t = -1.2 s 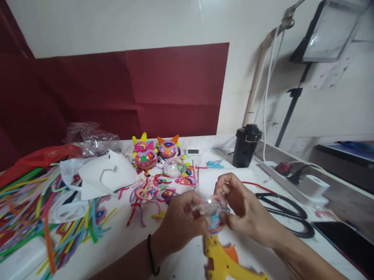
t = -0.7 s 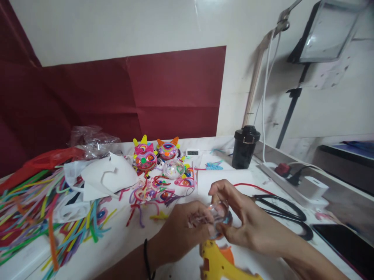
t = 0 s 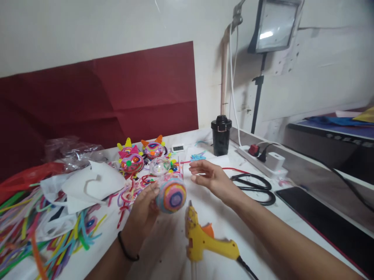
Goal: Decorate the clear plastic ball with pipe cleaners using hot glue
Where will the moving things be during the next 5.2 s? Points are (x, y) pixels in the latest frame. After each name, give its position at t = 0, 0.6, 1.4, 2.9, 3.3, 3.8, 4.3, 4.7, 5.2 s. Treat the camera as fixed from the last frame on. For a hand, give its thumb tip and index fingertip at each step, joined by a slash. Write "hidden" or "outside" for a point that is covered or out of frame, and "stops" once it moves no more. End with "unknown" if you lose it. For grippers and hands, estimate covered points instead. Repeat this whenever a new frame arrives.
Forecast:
clear plastic ball with colorful spiral: (171, 198) (163, 194) (111, 178) (163, 222) (166, 224) (163, 219) (165, 221) (167, 223) (168, 224)
short red pipe cleaner: hidden hidden hidden (175, 179) (172, 184) (175, 187) (183, 198) (176, 205) (178, 208)
right hand: (190, 179)/(190, 168) (176, 195)/(174, 188) (164, 188)/(158, 186) (192, 183)/(194, 188) (191, 183)/(194, 188) (196, 174)/(201, 177) (198, 173)/(193, 172) (185, 202)/(188, 214) (198, 205)/(194, 209)

